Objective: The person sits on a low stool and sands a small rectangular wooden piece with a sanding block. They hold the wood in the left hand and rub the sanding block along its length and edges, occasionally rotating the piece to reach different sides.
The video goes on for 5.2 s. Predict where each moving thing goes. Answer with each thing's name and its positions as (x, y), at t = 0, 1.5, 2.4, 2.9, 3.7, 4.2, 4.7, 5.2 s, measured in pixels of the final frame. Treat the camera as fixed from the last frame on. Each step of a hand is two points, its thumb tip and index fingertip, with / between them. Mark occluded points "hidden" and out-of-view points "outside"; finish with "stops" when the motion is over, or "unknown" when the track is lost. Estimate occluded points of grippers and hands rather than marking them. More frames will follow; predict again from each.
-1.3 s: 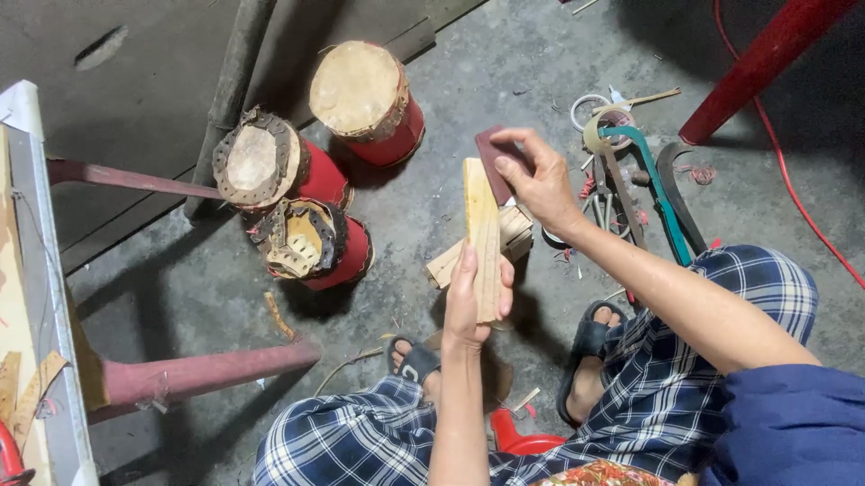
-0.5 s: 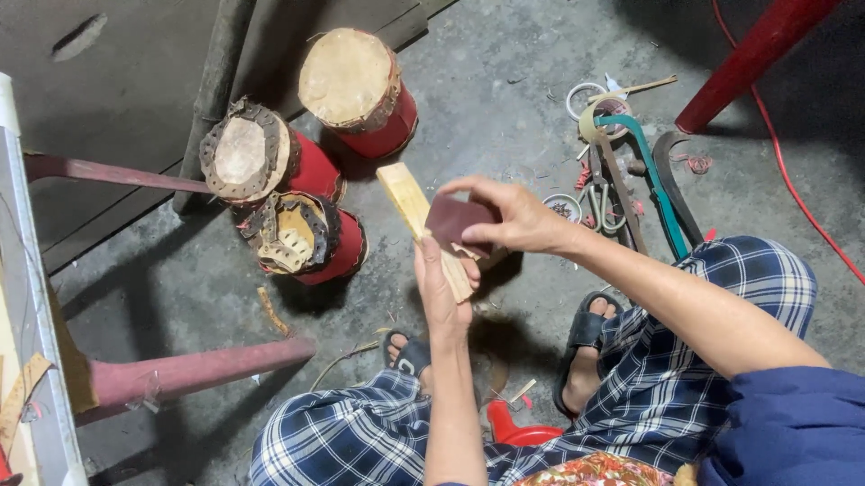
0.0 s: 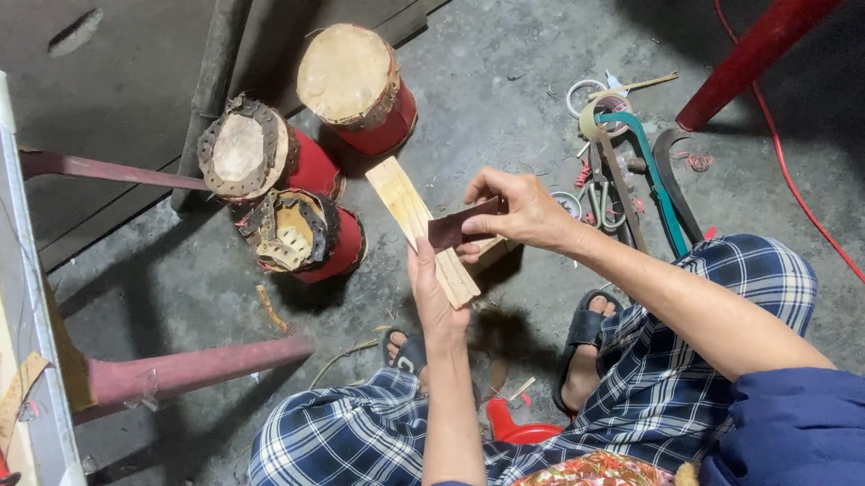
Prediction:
light wooden slat: (422, 231) (423, 230) (418, 235) (448, 232) (477, 236) stops
maroon sanding block: (464, 225) (476, 233) (473, 235) (475, 217) (486, 169) (495, 158) stops
left hand: (420, 238)/(425, 219) (453, 234)/(425, 219) (444, 234)/(412, 222) (440, 235)/(444, 217) (473, 238)/(478, 224) (488, 240)/(485, 222) (491, 244)/(473, 224) (493, 244)/(469, 224)
right hand: (461, 231)/(462, 201) (470, 230)/(477, 222) (470, 233)/(476, 225) (472, 215)/(475, 201) (486, 165)/(501, 159) (497, 149)/(511, 149) stops

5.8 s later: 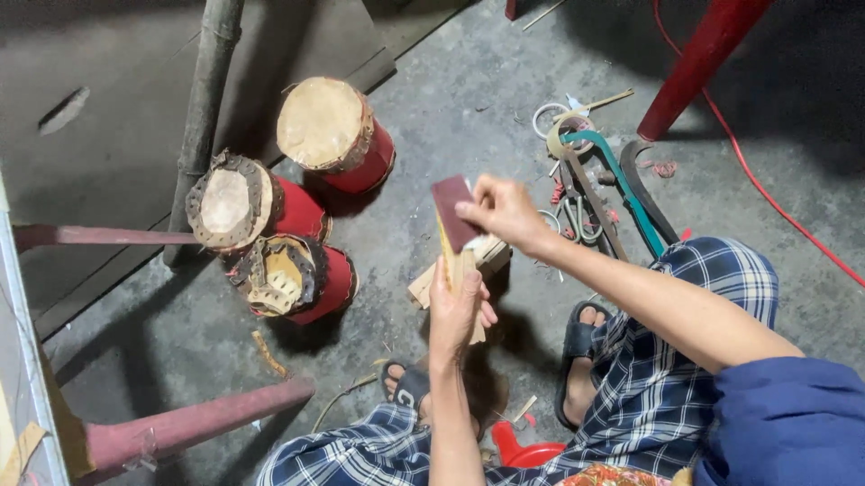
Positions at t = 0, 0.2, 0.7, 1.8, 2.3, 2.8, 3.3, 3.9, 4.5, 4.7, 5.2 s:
light wooden slat: (459, 267) (463, 265) (470, 262) (466, 264) (467, 264) (467, 265) (465, 265) (439, 263) (462, 261) stops
maroon sanding block: (457, 212) (463, 190) (490, 151) (466, 183) (466, 183) (465, 184) (460, 200) (449, 235) (468, 205) (466, 209) (471, 198)
left hand: (474, 268)/(458, 249) (480, 271)/(464, 250) (483, 271)/(471, 246) (472, 269)/(459, 240) (477, 271)/(457, 239) (481, 274)/(455, 236) (480, 275)/(451, 238) (450, 258)/(425, 238) (471, 264)/(454, 241) (467, 264)/(455, 240) (484, 266)/(467, 243)
right hand: (457, 210)/(473, 209) (463, 184)/(481, 188) (496, 143)/(506, 151) (466, 176)/(479, 184) (464, 178)/(477, 185) (467, 179)/(479, 186) (464, 197)/(475, 199) (447, 239)/(454, 232) (453, 200)/(456, 200) (454, 207)/(462, 207) (464, 195)/(477, 194)

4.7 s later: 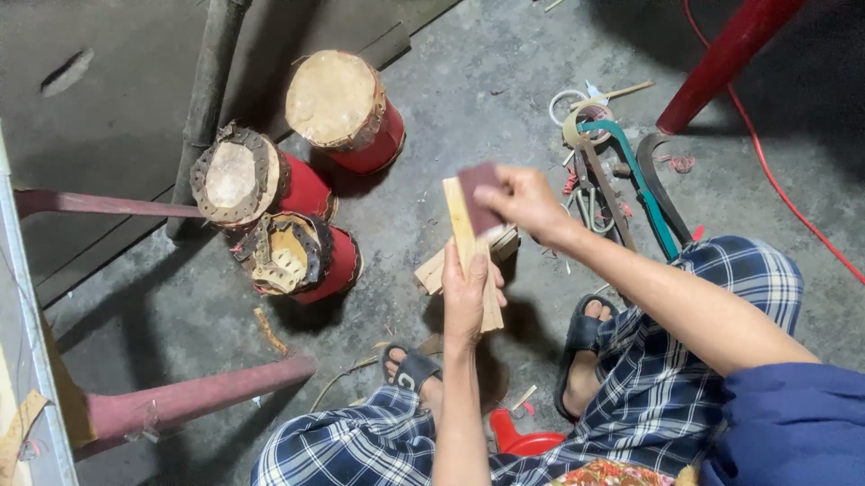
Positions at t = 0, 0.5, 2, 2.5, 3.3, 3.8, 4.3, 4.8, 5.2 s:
maroon sanding block: (481, 197) (486, 187) (490, 177) (486, 178) (488, 185) (487, 183) (488, 178) (484, 184) (477, 203)
left hand: (479, 253)/(466, 229) (495, 256)/(479, 233) (509, 259)/(489, 238) (507, 260)/(483, 238) (504, 260)/(482, 235) (508, 259)/(486, 234) (506, 257)/(483, 232) stops
right hand: (469, 194)/(477, 196) (479, 183)/(492, 183) (483, 171)/(498, 175) (478, 173)/(502, 177) (477, 179)/(484, 175) (480, 179)/(493, 178) (480, 177)/(496, 176) (475, 182)/(486, 179) (469, 205)/(478, 201)

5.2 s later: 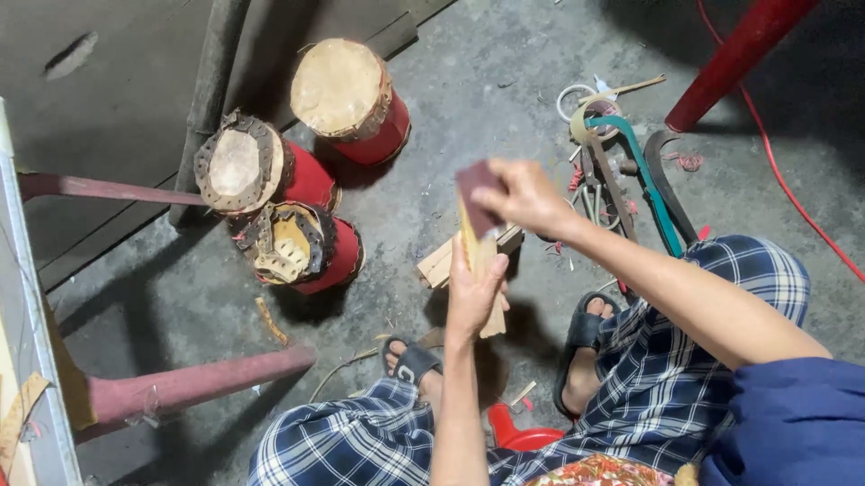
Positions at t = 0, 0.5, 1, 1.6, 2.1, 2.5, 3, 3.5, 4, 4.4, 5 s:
light wooden slat: (482, 258) (487, 263) (467, 266) (454, 266) (463, 269) (466, 270) (465, 270) (493, 252) stops
maroon sanding block: (481, 197) (483, 196) (486, 203) (478, 232) (484, 232) (488, 235) (484, 230) (509, 179) (506, 173) (491, 195) (506, 173)
left hand: (503, 254)/(482, 228) (488, 244)/(483, 229) (460, 240)/(465, 235) (476, 243)/(444, 226) (478, 241)/(452, 229) (479, 244)/(459, 236) (479, 243)/(465, 237) (478, 249)/(491, 223) stops
right hand: (472, 198)/(482, 195) (464, 198)/(462, 183) (472, 202)/(458, 185) (462, 237)/(454, 210) (456, 228)/(455, 218) (462, 211)/(465, 221) (459, 235)/(464, 228) (483, 173)/(491, 164) (482, 160)/(493, 156) (471, 185)/(479, 177) (477, 168)/(491, 164)

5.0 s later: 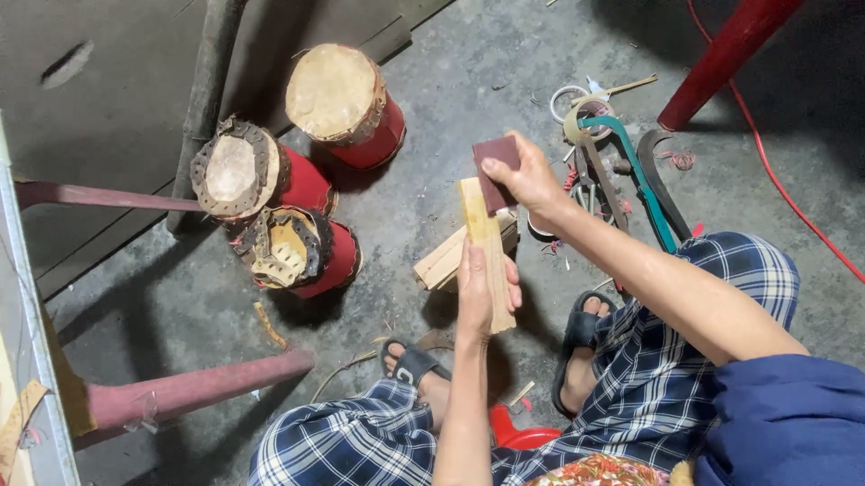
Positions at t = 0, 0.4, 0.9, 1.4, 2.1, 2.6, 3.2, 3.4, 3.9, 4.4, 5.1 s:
maroon sanding block: (499, 173) (495, 183) (485, 190) (481, 186) (487, 168) (485, 167) (481, 184) stops
right hand: (470, 169)/(484, 164) (470, 175)/(482, 171) (458, 192)/(465, 180) (457, 183)/(457, 161) (464, 163)/(469, 149) (462, 162)/(469, 155) (465, 171)/(469, 149) (471, 163)/(474, 146) (477, 160)/(476, 141) (469, 166)/(466, 146) (477, 164)/(477, 144)

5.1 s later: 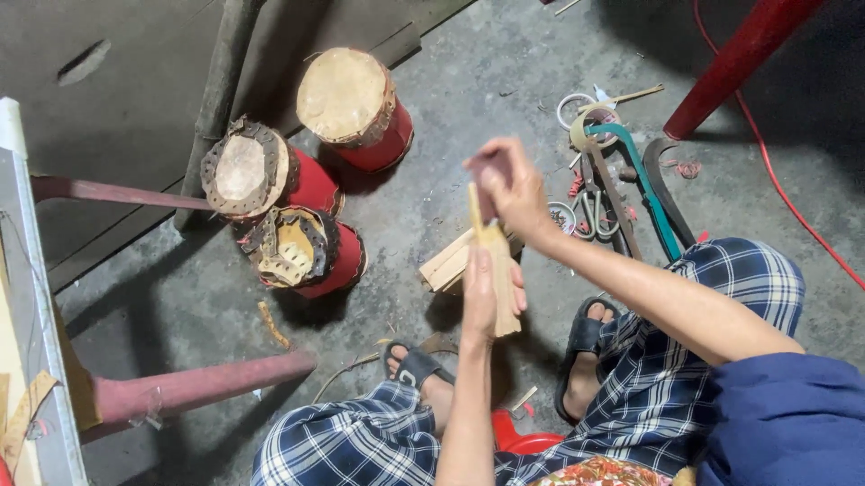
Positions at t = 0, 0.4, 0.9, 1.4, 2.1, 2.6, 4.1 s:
maroon sanding block: (492, 186) (497, 178) (493, 179) (487, 187) (479, 198) stops
right hand: (486, 170)/(487, 150) (486, 161)/(484, 142) (480, 164)/(479, 145) (474, 172)/(474, 151) (467, 184)/(467, 165) (462, 178)/(461, 158) (462, 176)/(461, 155)

